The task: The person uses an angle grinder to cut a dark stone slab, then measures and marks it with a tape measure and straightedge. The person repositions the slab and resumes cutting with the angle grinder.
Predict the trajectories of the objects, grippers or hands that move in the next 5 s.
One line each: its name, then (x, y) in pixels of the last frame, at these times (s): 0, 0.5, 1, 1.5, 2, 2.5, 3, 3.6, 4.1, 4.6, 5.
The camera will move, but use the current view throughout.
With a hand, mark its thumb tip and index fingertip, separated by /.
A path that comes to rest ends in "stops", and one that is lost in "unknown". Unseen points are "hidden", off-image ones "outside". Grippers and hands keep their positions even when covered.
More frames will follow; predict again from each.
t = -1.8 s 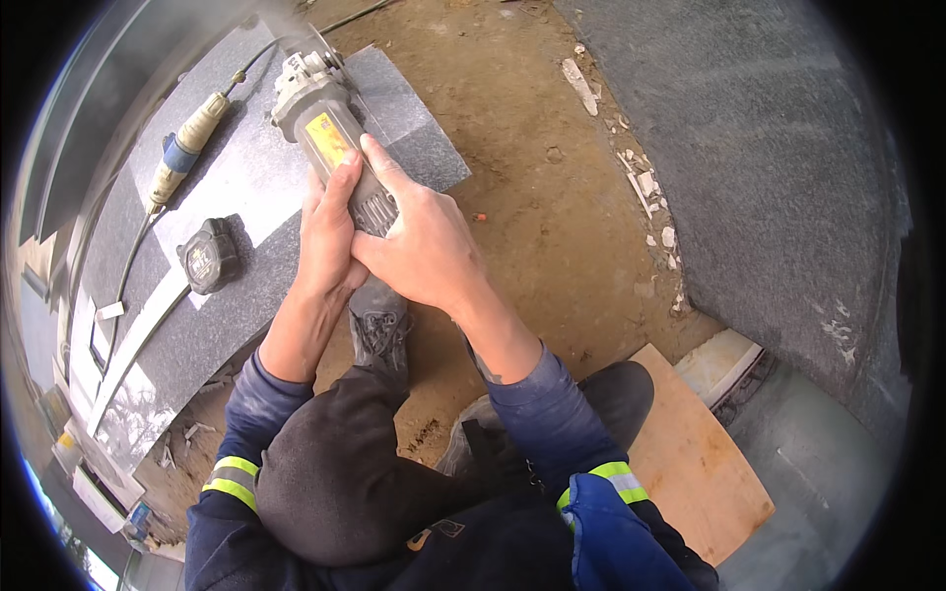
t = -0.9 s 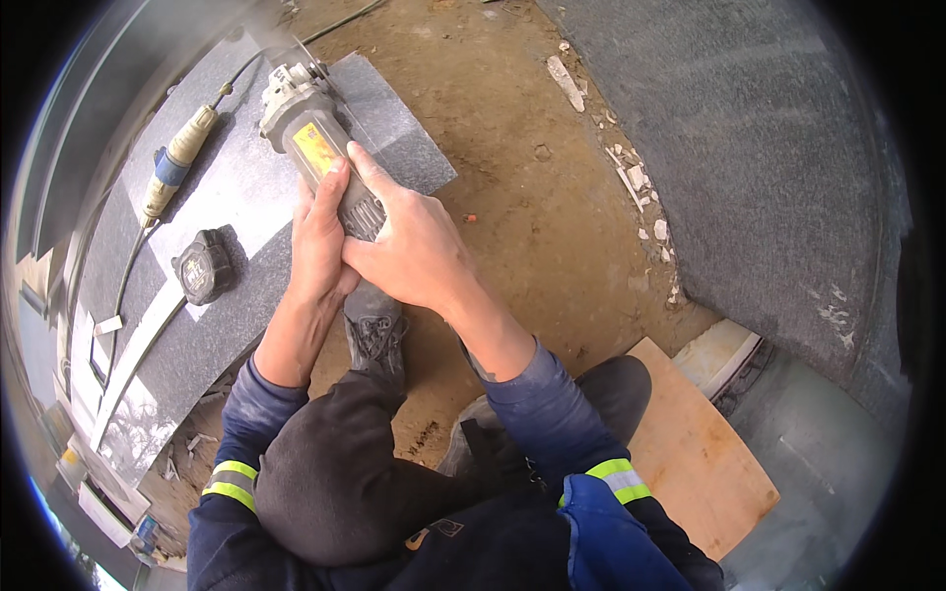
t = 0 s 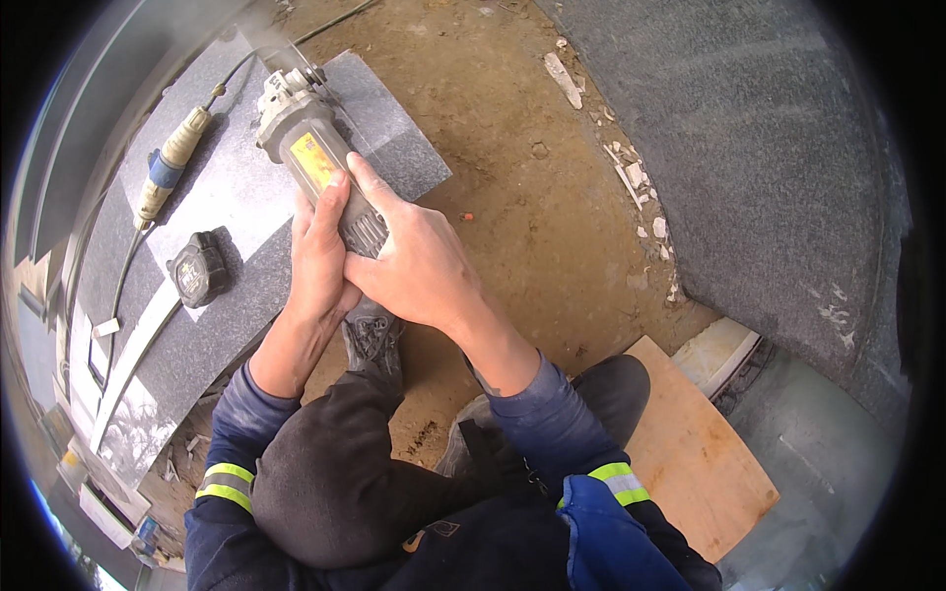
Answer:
grey angle grinder with yellow label: (319, 160) (311, 146) (332, 183) (325, 169) (312, 150) (337, 189) (324, 167) (332, 181) (333, 181) (318, 156) (340, 196)
left hand: (333, 177)/(347, 170) (321, 161)/(340, 157) (347, 202)/(361, 191) (345, 186)/(352, 170) (325, 166)/(347, 164) (351, 205)/(369, 197) (340, 185)/(356, 176) (345, 198)/(361, 190) (345, 198)/(363, 190) (325, 175)/(351, 172) (357, 217)/(373, 206)
right hand: (354, 259)/(368, 159) (341, 237)/(361, 144) (368, 287)/(381, 185) (354, 265)/(376, 168) (345, 244)/(364, 148) (365, 288)/(389, 185) (356, 263)/(375, 166) (364, 280)/(382, 179) (363, 279)/(382, 180) (345, 250)/(369, 156) (370, 297)/(392, 194)

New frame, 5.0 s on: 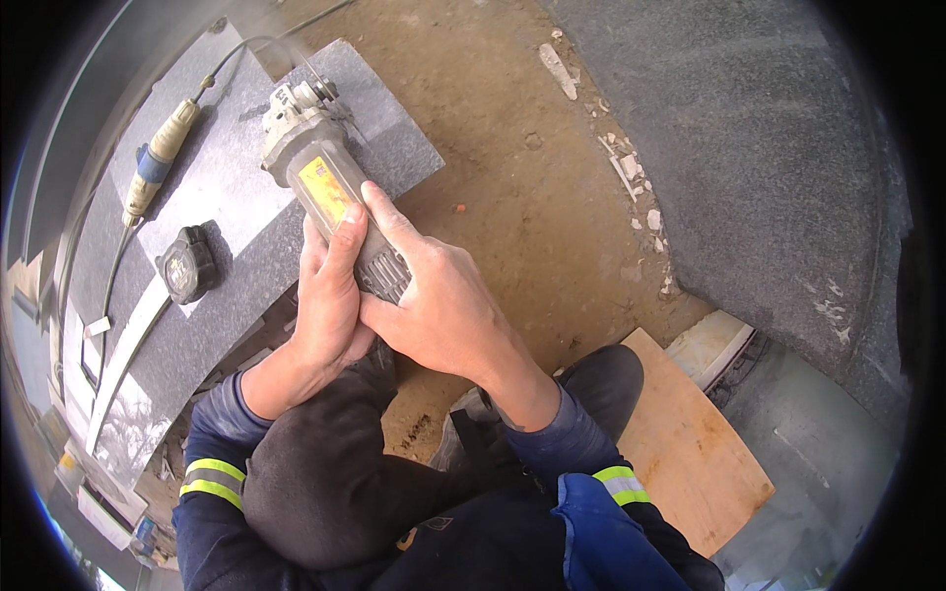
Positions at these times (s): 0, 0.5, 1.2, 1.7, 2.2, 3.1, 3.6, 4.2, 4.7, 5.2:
grey angle grinder with yellow label: (330, 188) (319, 170) (336, 192) (321, 165) (337, 196) (336, 192) (326, 177) (342, 205) (330, 174) (352, 210)
left hand: (346, 208)/(364, 197) (332, 185)/(352, 178) (349, 209)/(377, 206) (330, 181)/(359, 182) (352, 216)/(386, 216) (347, 209)/(385, 210) (341, 195)/(372, 193) (360, 221)/(391, 221) (348, 187)/(376, 190) (374, 230)/(399, 225)
right hand: (361, 290)/(382, 185) (350, 266)/(371, 168) (369, 293)/(387, 188) (353, 257)/(371, 156) (373, 299)/(387, 190) (370, 295)/(385, 186) (362, 279)/(376, 178) (378, 306)/(392, 198) (358, 274)/(374, 176) (386, 317)/(399, 206)

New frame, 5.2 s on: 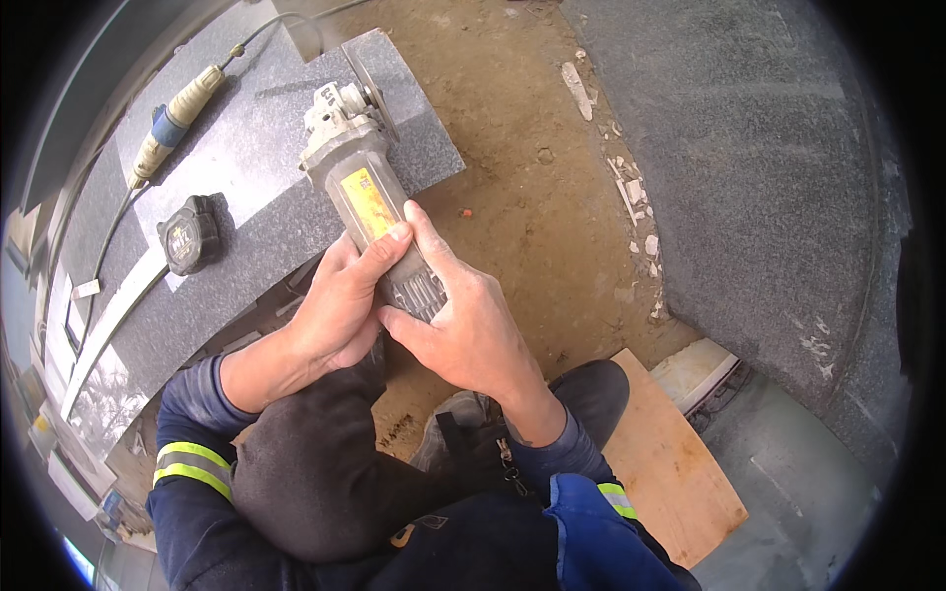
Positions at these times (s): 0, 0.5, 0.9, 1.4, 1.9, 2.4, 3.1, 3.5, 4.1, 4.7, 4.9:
grey angle grinder with yellow label: (372, 199) (355, 169) (372, 201) (359, 175) (377, 206) (360, 177) (371, 199) (360, 176) (371, 205) (370, 213) (374, 219)
left hand: (393, 222)/(415, 221) (374, 184)/(398, 191) (390, 222)/(414, 225) (379, 191)/(401, 198) (398, 228)/(418, 229) (378, 195)/(400, 202) (392, 221)/(414, 227) (376, 190)/(397, 195) (393, 224)/(414, 229) (393, 231)/(414, 235) (398, 241)/(421, 243)
right hand: (393, 311)/(419, 202) (375, 273)/(400, 171) (393, 308)/(417, 201) (380, 281)/(404, 180) (395, 316)/(424, 206) (381, 282)/(405, 182) (394, 309)/(415, 204) (385, 279)/(404, 176) (398, 310)/(418, 207) (397, 318)/(420, 216) (402, 325)/(424, 223)

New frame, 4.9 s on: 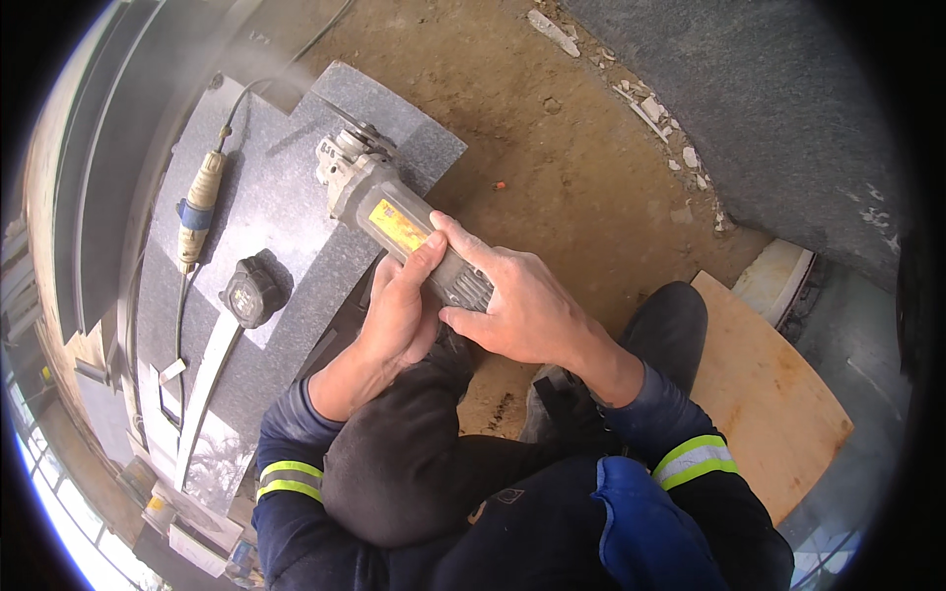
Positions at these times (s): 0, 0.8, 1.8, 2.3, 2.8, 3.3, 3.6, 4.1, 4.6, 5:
grey angle grinder with yellow label: (401, 223) (405, 224) (414, 236) (394, 207) (419, 235) (396, 209) (414, 229) (432, 241) (439, 247) (444, 250)
left hand: (428, 234)/(453, 229) (430, 232)/(454, 229) (438, 243)/(459, 240) (419, 217)/(440, 215) (446, 245)/(466, 241) (424, 220)/(442, 218) (444, 238)/(462, 234) (467, 255)/(480, 247) (479, 263)/(488, 253) (484, 269)/(491, 259)
right hand: (457, 309)/(446, 211) (455, 309)/(445, 208) (466, 322)/(459, 223) (443, 290)/(435, 196) (469, 320)/(463, 223) (447, 293)/(439, 199) (465, 312)/(458, 215) (481, 327)/(474, 227) (489, 333)/(481, 237) (493, 337)/(486, 240)

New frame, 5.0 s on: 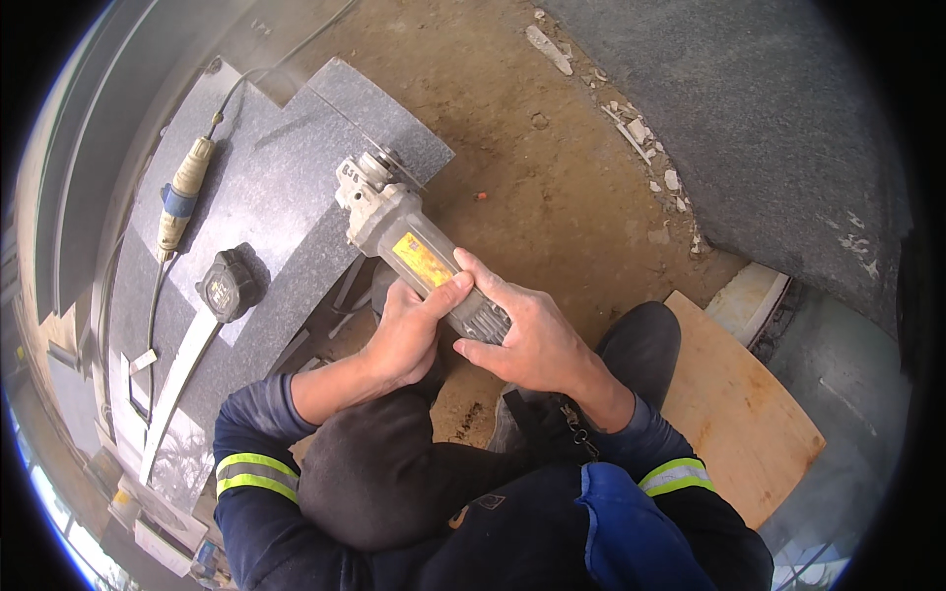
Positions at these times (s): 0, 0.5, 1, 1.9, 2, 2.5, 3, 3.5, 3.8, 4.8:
grey angle grinder with yellow label: (423, 256) (428, 261) (434, 266) (405, 239) (399, 233) (402, 238) (426, 263) (442, 273) (449, 277) (417, 239)
left hand: (461, 277)/(469, 267) (465, 283)/(471, 271) (474, 288)/(477, 277) (440, 256)/(447, 248) (432, 247)/(441, 241) (434, 256)/(444, 248) (465, 285)/(470, 273) (485, 300)/(487, 286) (491, 304)/(492, 288) (458, 262)/(461, 250)
right hand: (467, 345)/(465, 248) (470, 348)/(470, 247) (477, 354)/(477, 261) (451, 327)/(447, 228) (444, 320)/(441, 219) (447, 329)/(444, 231) (472, 353)/(470, 259) (483, 363)/(483, 266) (489, 363)/(489, 269) (456, 326)/(455, 234)

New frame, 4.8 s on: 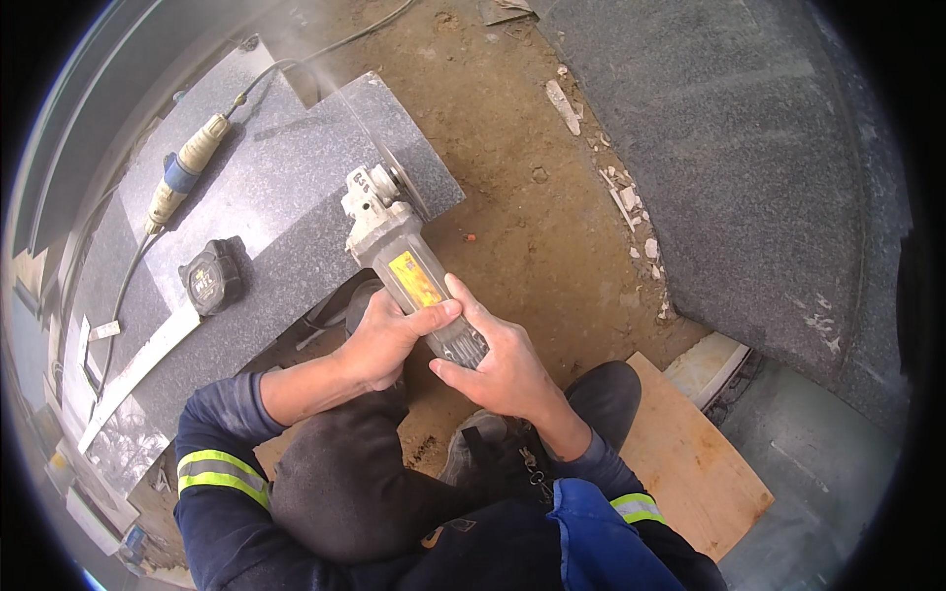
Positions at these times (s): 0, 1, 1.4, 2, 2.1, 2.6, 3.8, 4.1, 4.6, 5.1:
grey angle grinder with yellow label: (415, 272) (402, 250) (403, 258) (404, 263) (405, 266) (405, 264) (408, 270) (408, 272) (411, 275) (401, 265)
left hand: (453, 302)/(453, 290) (435, 276)/(437, 267) (437, 283)/(439, 274) unknown
right hand: (440, 363)/(453, 274) (425, 341)/(439, 248) (428, 347)/(443, 255) (430, 354)/(443, 262) (432, 357)/(445, 266) (430, 355)/(444, 260) (435, 361)/(449, 266) (437, 363)/(450, 266) (438, 367)/(450, 277) (431, 356)/(442, 264)

